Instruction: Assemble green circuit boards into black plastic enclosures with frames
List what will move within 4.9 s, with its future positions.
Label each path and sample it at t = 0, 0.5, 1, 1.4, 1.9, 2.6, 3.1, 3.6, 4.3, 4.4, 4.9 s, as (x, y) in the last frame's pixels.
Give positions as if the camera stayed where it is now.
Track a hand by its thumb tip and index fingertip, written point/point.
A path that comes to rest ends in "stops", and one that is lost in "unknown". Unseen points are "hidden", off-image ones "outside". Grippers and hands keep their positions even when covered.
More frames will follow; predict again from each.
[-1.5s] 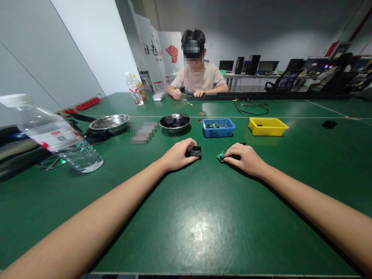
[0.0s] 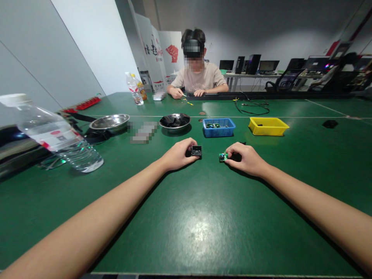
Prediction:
left hand: (199, 157)/(196, 150) (199, 158)/(196, 150) (201, 161)/(197, 152) (201, 162)/(198, 153) (203, 166)/(199, 156) stops
right hand: (226, 160)/(229, 160) (226, 160)/(230, 161) (225, 161)/(229, 163) (225, 162)/(229, 163) (225, 162)/(231, 163) (244, 146)/(241, 144) (242, 148)/(241, 146) (242, 148)/(241, 145) (241, 146)/(240, 146) (241, 145)/(240, 145) (241, 146)/(240, 142)

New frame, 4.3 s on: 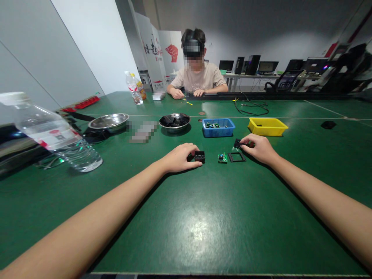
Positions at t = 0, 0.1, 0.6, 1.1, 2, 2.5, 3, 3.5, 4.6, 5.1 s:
black plastic cover piece: (238, 143) (238, 143) (238, 144) (237, 143) (235, 145) (235, 145) (236, 145) (236, 145) (258, 154) (255, 155)
right hand: (241, 146)/(239, 146) (241, 145)/(239, 145) (240, 146)/(239, 143) (240, 145)/(239, 142) (240, 146)/(240, 148) (240, 145)/(240, 147) (238, 146)/(236, 142) (236, 147)/(231, 140) (258, 156)/(247, 156) (259, 157)/(252, 152)

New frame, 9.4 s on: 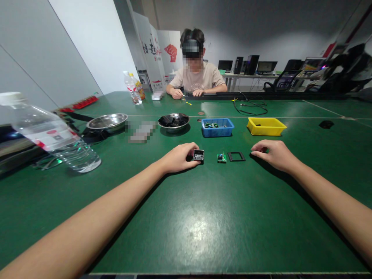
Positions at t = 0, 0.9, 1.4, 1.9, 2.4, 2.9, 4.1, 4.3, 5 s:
small green circuit board: (221, 158) (221, 158) (221, 158) (208, 154) (207, 153) (207, 153) (207, 158) (215, 158) (220, 153)
black square open frame: (236, 157) (236, 156) (235, 158) (224, 160) (232, 157) (232, 157) (232, 157) hidden hidden
left hand: (201, 163)/(198, 155) (201, 163)/(198, 155) (201, 163)/(198, 155) (201, 163)/(198, 156) (201, 162)/(199, 156) (201, 163)/(198, 156) (207, 161)/(209, 159) (212, 163)/(213, 160) (219, 165)/(218, 148)
right hand: (252, 153)/(252, 154) (246, 162)/(240, 158) (248, 159)/(242, 156) (235, 169)/(227, 161) (246, 159)/(242, 154) (255, 154)/(252, 156) (228, 168)/(222, 160) (223, 171)/(215, 159) (222, 152)/(219, 155)

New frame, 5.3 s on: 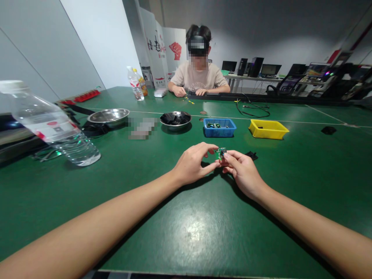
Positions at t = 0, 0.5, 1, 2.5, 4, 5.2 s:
left hand: (219, 164)/(218, 152) (216, 161)/(216, 152) (216, 160)/(217, 151) (214, 162)/(215, 151) (215, 164)/(214, 156) (215, 156)/(212, 161)
right hand: (223, 154)/(219, 157) (222, 156)/(220, 161) (222, 159)/(224, 167) (223, 159)/(224, 167) (223, 166)/(221, 156) (223, 162)/(224, 168)

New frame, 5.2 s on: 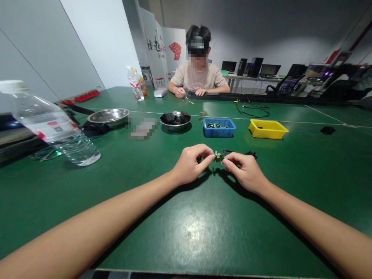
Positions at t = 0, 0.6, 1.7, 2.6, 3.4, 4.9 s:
left hand: (214, 155)/(212, 160) (216, 156)/(212, 160) (216, 159)/(213, 165) (214, 158)/(210, 165) (214, 158)/(210, 165) (214, 165)/(213, 157)

